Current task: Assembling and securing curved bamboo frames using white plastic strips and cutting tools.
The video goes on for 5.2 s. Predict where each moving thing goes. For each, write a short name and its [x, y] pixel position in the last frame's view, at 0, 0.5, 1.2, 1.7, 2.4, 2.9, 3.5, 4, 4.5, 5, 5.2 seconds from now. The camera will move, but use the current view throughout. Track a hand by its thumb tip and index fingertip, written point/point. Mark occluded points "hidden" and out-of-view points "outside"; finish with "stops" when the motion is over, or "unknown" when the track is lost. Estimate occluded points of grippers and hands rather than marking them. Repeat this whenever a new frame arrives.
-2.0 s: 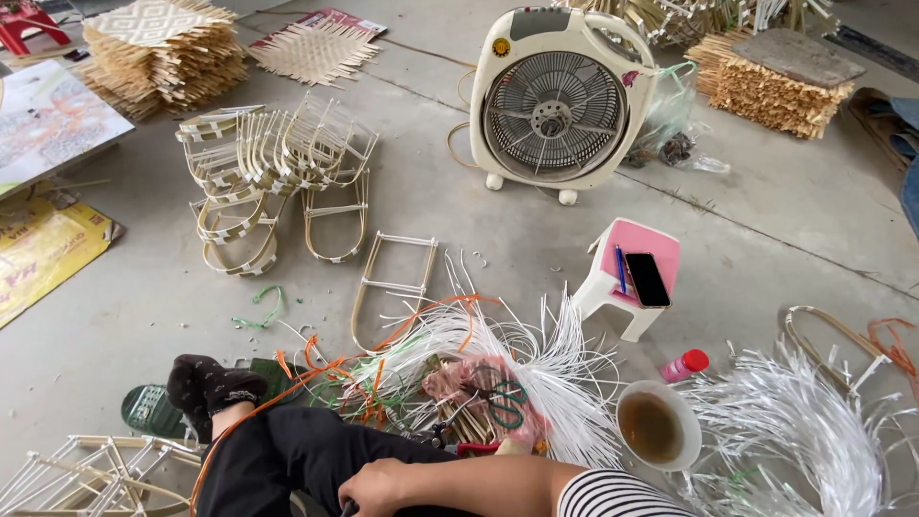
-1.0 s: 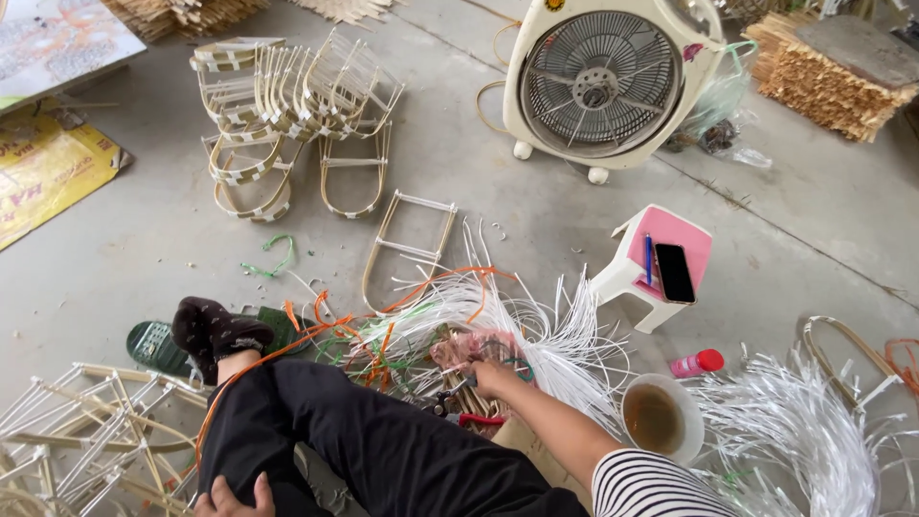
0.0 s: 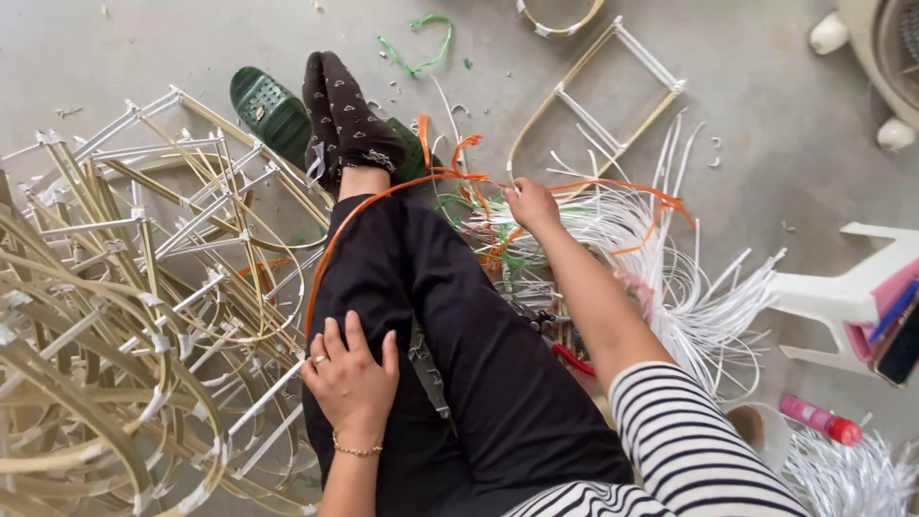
U-shaped bamboo frame with white crossbars: [589, 122] [615, 107] [609, 33] [595, 151] [457, 224] [386, 325] [429, 334] [383, 368] [387, 381] [398, 377] [391, 386]
left hand: [386, 332]/[344, 312] [385, 329]/[347, 307] [394, 332]/[356, 311] [393, 329]/[356, 309] [365, 348]/[371, 323] [317, 379]/[353, 399] [323, 394]/[354, 386] [442, 450]/[413, 434] [426, 450]/[415, 448] [421, 441]/[420, 441] [423, 442]/[418, 441]
right hand: [505, 193]/[513, 185] [550, 162]/[556, 169] [677, 8]/[655, 53] [744, 289]/[723, 322] [527, 341]/[528, 367] [491, 440]/[482, 416] [509, 337]/[493, 321] [468, 410]/[450, 378] [458, 435]/[443, 424] [449, 440]/[438, 426] [444, 443]/[434, 429]

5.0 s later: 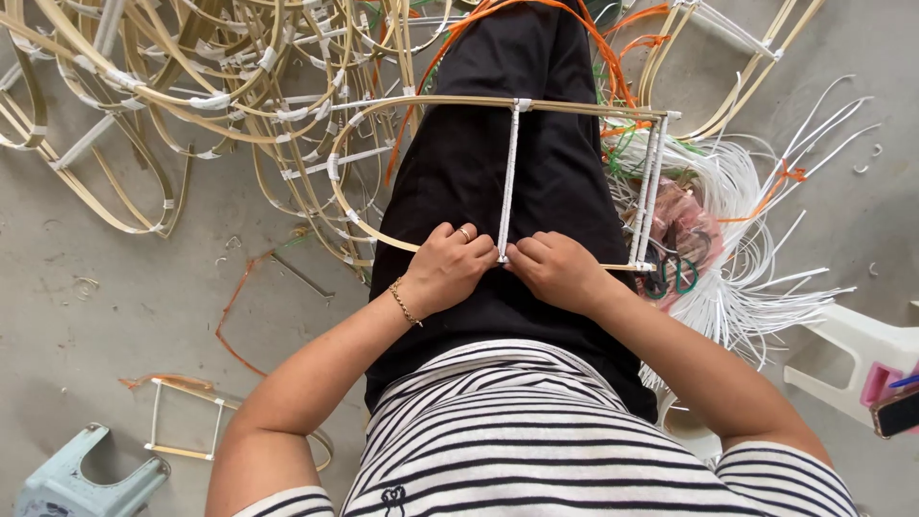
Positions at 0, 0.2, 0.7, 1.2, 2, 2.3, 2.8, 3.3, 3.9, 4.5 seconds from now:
U-shaped bamboo frame with white crossbars: [510, 181] [506, 179] [563, 118] [512, 161] [619, 199] [594, 192] [588, 228] [586, 224] [549, 148] [547, 148]
left hand: [486, 258]/[484, 258] [491, 256]/[487, 253] [388, 78]/[426, 143] [419, 135]/[456, 115] [555, 252]/[558, 182] [527, 221]/[530, 168] [501, 181]/[521, 165] [493, 175]/[516, 161] [435, 115]/[488, 122] [461, 115]/[486, 134]
right hand: [509, 270]/[508, 252] [510, 264]/[509, 247] [683, 228]/[645, 165] [586, 264]/[568, 248] [614, 217]/[596, 206] [622, 224]/[606, 205] [782, 199]/[785, 149] [749, 216]/[765, 156] [615, 261]/[612, 223] [617, 232]/[604, 219]

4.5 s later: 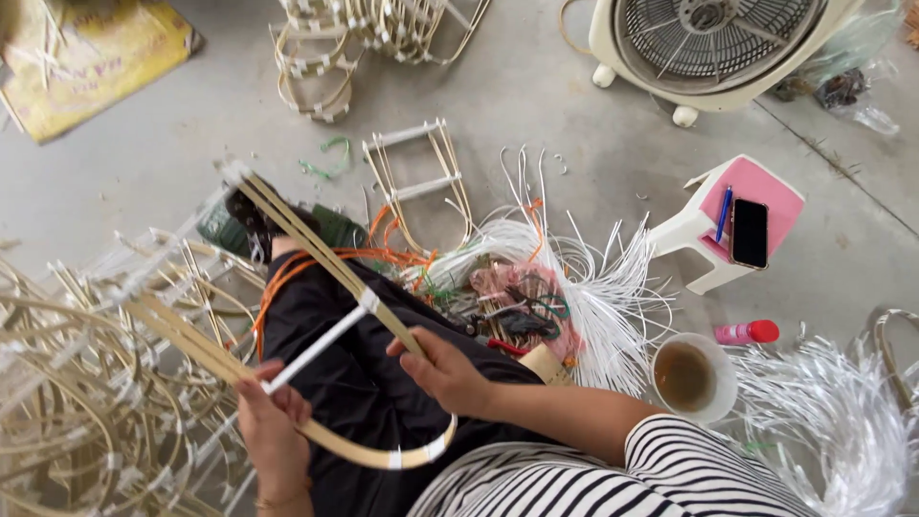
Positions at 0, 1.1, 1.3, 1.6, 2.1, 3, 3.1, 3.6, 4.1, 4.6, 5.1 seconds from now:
U-shaped bamboo frame with white crossbars: [319, 345] [303, 301] [300, 296] [342, 269] [396, 272] [435, 359] [415, 354] [317, 366] [446, 361] [403, 368] [378, 286]
black cutters with red handles: [505, 325] [505, 325] [493, 317] [391, 353] [362, 352] [360, 271] [357, 256] [381, 324] [399, 305] [361, 336] [396, 279]
left hand: [245, 380]/[283, 368] [370, 392]/[378, 370] [368, 391]/[376, 366] [376, 392]/[383, 376] [392, 413]/[398, 398] [365, 383]/[388, 383] [366, 380]/[388, 383] [226, 415]/[243, 403] [374, 380]/[392, 385] [387, 394]/[404, 393] [376, 393]/[405, 381]
right hand: [403, 350]/[394, 347] [514, 325]/[517, 306] [515, 311]/[506, 303] [399, 343]/[385, 302] [365, 338]/[372, 308] [340, 277]/[351, 264] [344, 253]/[361, 245] [396, 285]/[376, 315] [391, 305]/[388, 299] [362, 331]/[363, 312] [382, 281]/[390, 287]

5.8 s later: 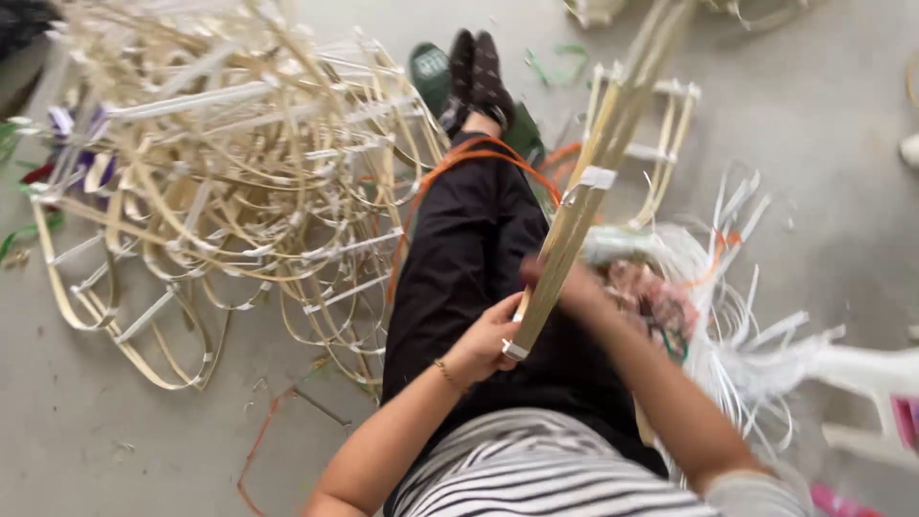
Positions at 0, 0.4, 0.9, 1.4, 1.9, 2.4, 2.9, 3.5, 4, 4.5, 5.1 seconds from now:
U-shaped bamboo frame with white crossbars: [586, 184] [186, 140] [222, 103] stops
U-shaped bamboo frame with white crossbars: [639, 151] [639, 151] [639, 151] [639, 151] outside [513, 117] [506, 135] [492, 139] [483, 142] [435, 176] [482, 174]
black cutters with red handles: [597, 271] [609, 294] [629, 321] stops
left hand: [528, 326]/[540, 303] [204, 245]/[175, 233] [483, 264]/[478, 229] [482, 251]/[476, 230] [482, 250]/[476, 230] [479, 253]/[470, 231] [476, 257]/[467, 234] [474, 256]/[466, 234] [467, 246]/[467, 228] [455, 223]/[459, 210] [438, 247]/[446, 227]
right hand: [534, 257]/[538, 260] [599, 295]/[611, 280] [593, 253]/[601, 242] [578, 200]/[597, 196] [618, 169]/[607, 172] [546, 272]/[535, 290] [542, 279]/[542, 300] [554, 284]/[555, 304] [569, 285]/[563, 309] [568, 319]/[566, 344] [571, 245]/[563, 222]

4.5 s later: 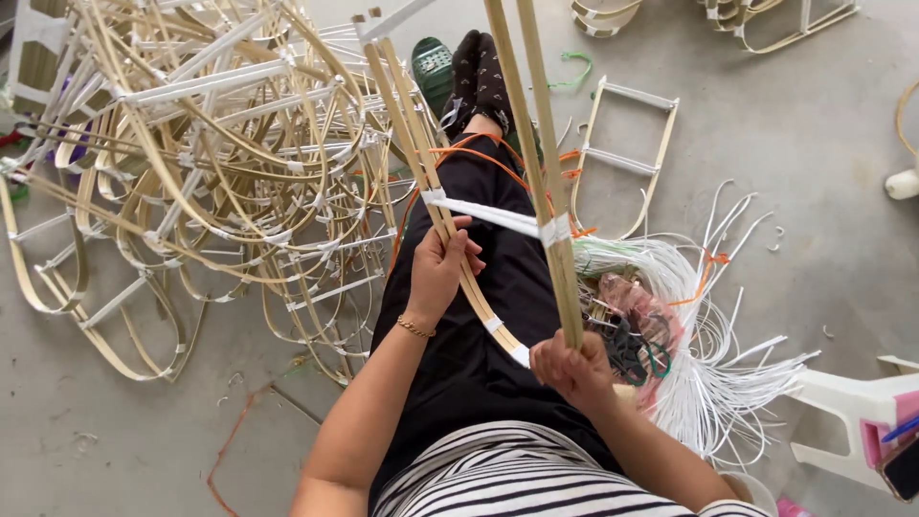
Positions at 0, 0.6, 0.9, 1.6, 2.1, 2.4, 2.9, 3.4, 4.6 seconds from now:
U-shaped bamboo frame with white crossbars: [492, 215] [525, 229] [525, 235] [561, 219] [518, 284] [510, 293] [512, 249] [527, 273] [514, 276]
left hand: [465, 232]/[469, 218] [447, 257]/[457, 236] [443, 259]/[463, 256] [498, 274]/[505, 295] [506, 349]/[497, 346] [496, 361]/[489, 356] [506, 309]/[495, 311] [437, 248]/[447, 289] [459, 141]/[477, 137]
right hand: [579, 350]/[571, 373] [584, 268]/[576, 242] [586, 271]/[577, 245] [631, 289]/[653, 257] [530, 358]/[538, 345] [514, 366]/[521, 357] [539, 323]/[540, 302] [662, 264]/[628, 234] [597, 320]/[586, 295]

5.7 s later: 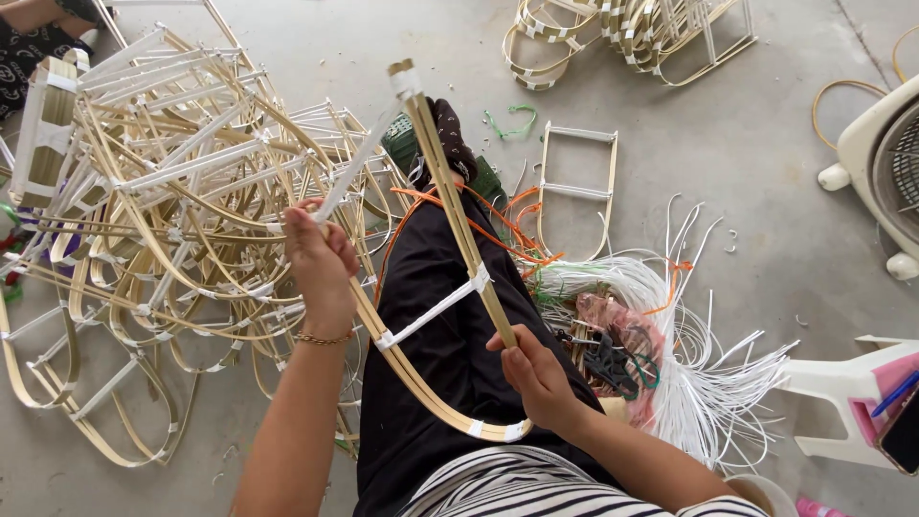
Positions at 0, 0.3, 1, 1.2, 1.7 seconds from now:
U-shaped bamboo frame with white crossbars: [434, 310] [466, 238] [134, 160] [109, 39] [109, 39]
left hand: [274, 207]/[315, 206] [311, 251]/[337, 230] [291, 271]/[238, 248] [433, 292]/[425, 258] [444, 284]/[438, 260]
right hand: [514, 348]/[495, 348] [566, 303]/[535, 312] [554, 284]/[544, 282] [554, 253]/[553, 254] [542, 233]/[547, 233]

